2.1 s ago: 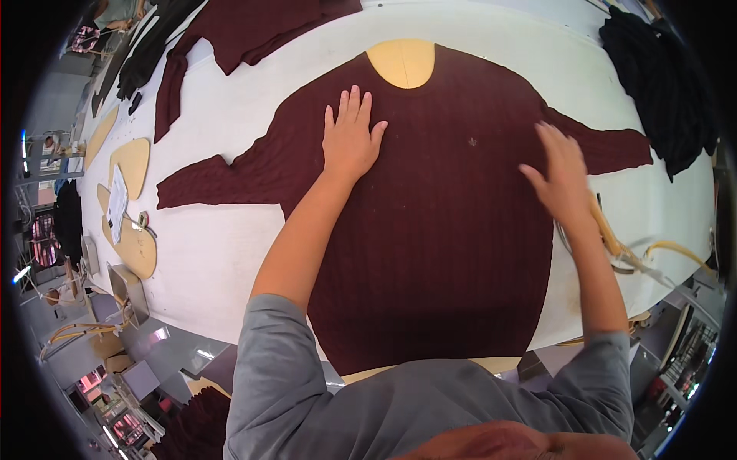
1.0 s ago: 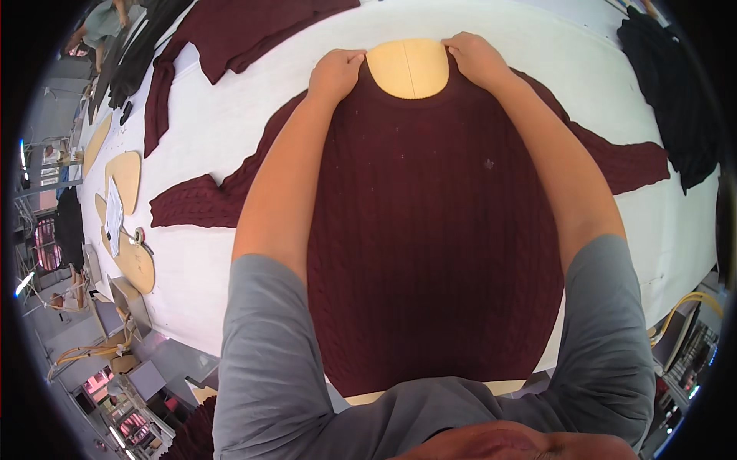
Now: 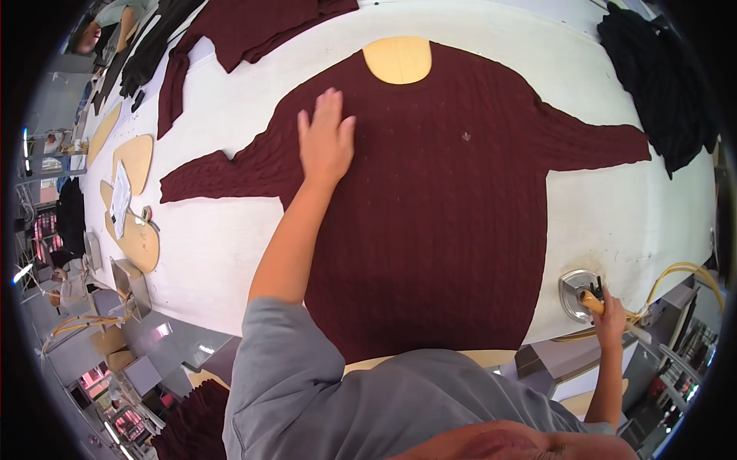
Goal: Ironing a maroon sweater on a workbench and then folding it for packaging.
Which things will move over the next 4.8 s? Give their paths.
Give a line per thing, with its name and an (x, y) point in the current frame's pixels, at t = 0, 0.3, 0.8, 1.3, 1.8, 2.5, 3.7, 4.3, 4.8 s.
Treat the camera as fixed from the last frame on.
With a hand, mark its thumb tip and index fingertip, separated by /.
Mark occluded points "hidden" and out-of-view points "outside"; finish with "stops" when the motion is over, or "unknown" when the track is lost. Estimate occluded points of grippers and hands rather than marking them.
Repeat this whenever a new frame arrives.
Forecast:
steam iron with wooden handle: (583, 296) (585, 205) (339, 91) (508, 103) (304, 228) (530, 238) (415, 322) (459, 334) (493, 354)
left hand: (351, 120)/(338, 95) (258, 248)/(236, 246) (260, 243)/(239, 242) (263, 236)/(241, 235) (435, 347)/(446, 326) (433, 366)/(452, 346) (432, 358)/(449, 348) (453, 368)/(450, 348) (476, 361)/(472, 339)
right hand: (596, 308)/(608, 283) (600, 197)/(602, 177) (342, 67)/(348, 63) (513, 83)/(527, 88) (312, 203)/(319, 198) (544, 216)/(550, 223) (428, 288)/(436, 275) (463, 303)/(478, 285) (486, 332)/(498, 318)

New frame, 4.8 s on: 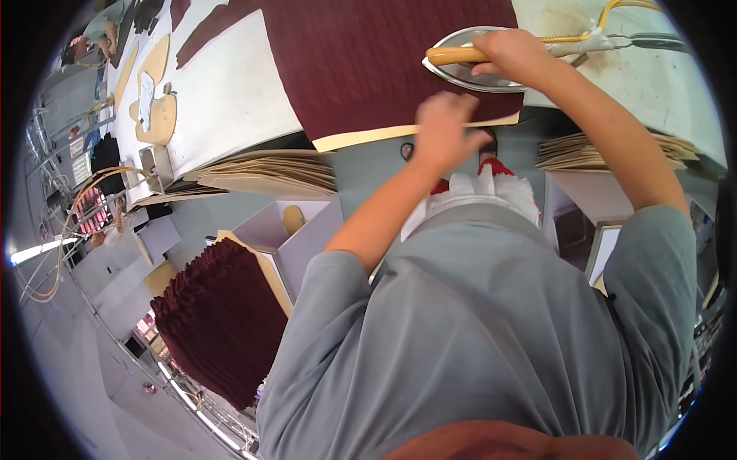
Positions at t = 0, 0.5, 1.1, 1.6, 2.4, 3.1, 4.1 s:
steam iron with wooden handle: (474, 60) (317, 88) (450, 40) (451, 71) (382, 118) (537, 83) outside
left hand: (486, 139)/(472, 102) (376, 148)/(353, 129) (491, 137)/(481, 105) (441, 146)/(430, 119) (368, 232)/(370, 231) (333, 210)/(346, 214) (260, 85)/(245, 106)
right hand: (479, 75)/(489, 59) (330, 104)/(336, 90) (460, 45)/(474, 25) (456, 75)/(468, 57) (409, 126)/(401, 115) (550, 85)/(562, 76) outside

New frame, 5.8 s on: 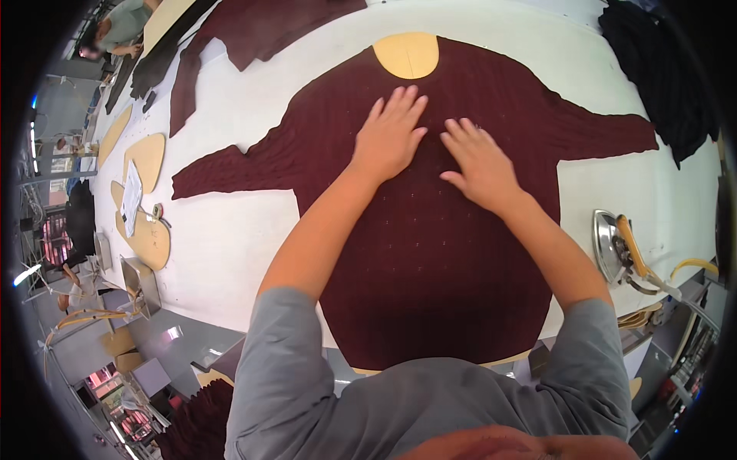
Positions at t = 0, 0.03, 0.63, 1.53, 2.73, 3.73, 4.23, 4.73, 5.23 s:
maroon cable-knit sweater: (426, 207) (426, 207) (426, 207) (426, 207) (426, 207) (426, 207) (426, 207) (426, 207) (408, 195)
large torso-shaped wooden board: (407, 55) (407, 55) (407, 55) (407, 55) (407, 55) (406, 365) (408, 343) (415, 301) (441, 382)
left hand: (402, 118)/(396, 90) (411, 118)/(408, 89) (376, 101)/(358, 76) (310, 304)/(283, 283) unknown
right hand: (458, 169)/(460, 133) (443, 171)/(444, 135) (448, 91)/(456, 63) (494, 351)/(485, 341) (450, 348)/(458, 334) (453, 367)/(447, 360) (463, 389)/(459, 378) (464, 384)/(452, 376) (470, 433)/(460, 432)

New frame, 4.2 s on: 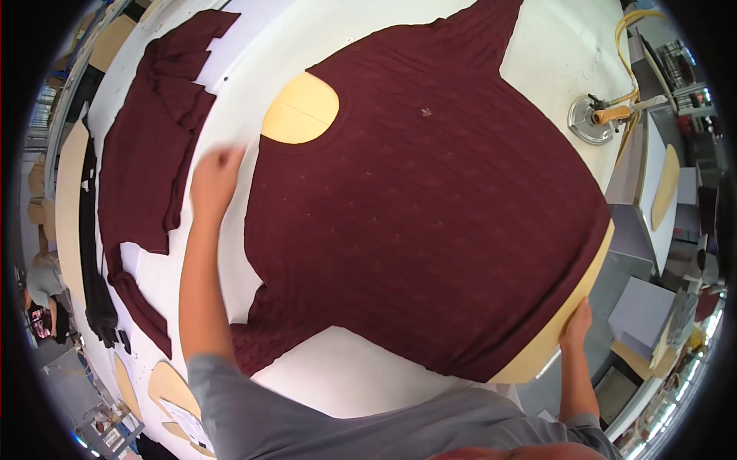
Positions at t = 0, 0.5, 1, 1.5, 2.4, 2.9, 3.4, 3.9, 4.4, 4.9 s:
maroon cable-knit sweater: (420, 201) (420, 201) (400, 212) (440, 216) (415, 200) stops
large torso-shaped wooden board: (553, 328) (525, 295) (565, 309) (573, 295) (613, 346) (513, 185) (169, 158) (177, 159) stops
left hand: (244, 144)/(240, 160) (361, 70)/(350, 43) (363, 54)/(345, 37) (450, 115)/(434, 80) (554, 354)/(549, 353) (415, 382)/(423, 340) (186, 313)/(185, 284) unknown
right hand: (585, 300)/(573, 297) (582, 296)/(567, 300) (615, 318)/(606, 325) (605, 324)/(592, 325) (628, 403)/(622, 392) (653, 254)/(642, 244) (591, 245)/(588, 232) (583, 238)/(578, 226) (597, 242)/(591, 232) (599, 237)/(592, 229)

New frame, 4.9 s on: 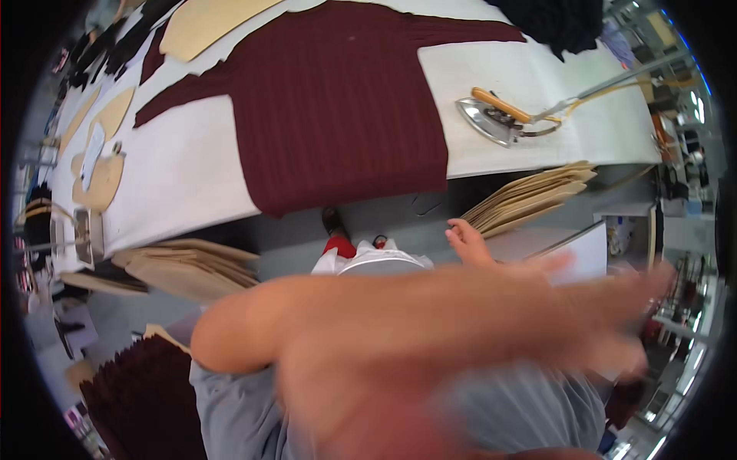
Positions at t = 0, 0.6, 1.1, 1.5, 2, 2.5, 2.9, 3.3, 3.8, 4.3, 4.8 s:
maroon cable-knit sweater: (336, 103) (336, 103) (336, 103) (336, 103) (336, 103) (336, 103) (336, 103) (346, 117) (346, 117) (354, 80) (339, 114)
left hand: (517, 317)/(583, 258) (315, 206)/(320, 198) (310, 220)/(312, 222) (266, 119)/(257, 110) (305, 37)/(298, 23) (282, 49)/(276, 38) (288, 52)/(282, 37) (343, 65)/(337, 45) (412, 29)/(405, 17) (352, 66)/(353, 42) (294, 58)/(295, 51)
right hand: (453, 231)/(452, 224) (403, 199)/(402, 198) (396, 204)/(396, 208) (391, 85)/(396, 75) (337, 36)/(342, 21) (341, 36)/(341, 21) (370, 27)/(372, 10) (505, 36)/(502, 43) (535, 82)/(535, 83) outside (363, 52)/(364, 46)

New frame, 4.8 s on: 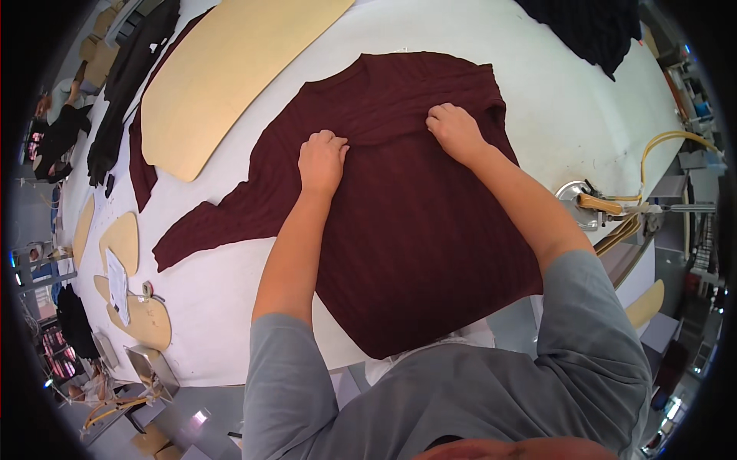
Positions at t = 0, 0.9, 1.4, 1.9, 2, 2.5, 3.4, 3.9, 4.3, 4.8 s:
maroon cable-knit sweater: (403, 195) (409, 200) (399, 215) (402, 198) (406, 197) (400, 204) (397, 199) (393, 205) (376, 198) (401, 187)
left hand: (343, 152)/(341, 140) (381, 142)/(377, 133) (372, 105)/(363, 113) (394, 104)/(383, 102) (387, 122)/(375, 111) (351, 197)/(351, 178) (168, 300)/(164, 285) (174, 328)/(164, 311) (345, 148)/(323, 119) (272, 162)/(264, 169)
right hand: (434, 131)/(431, 120) (455, 150)/(454, 138) (408, 179)/(402, 171) (460, 146)/(457, 135) (473, 139)/(473, 130) (475, 105)/(475, 86) (280, 189)/(269, 166) (254, 207)/(244, 183) (358, 229)/(343, 215) (302, 201)/(298, 198)

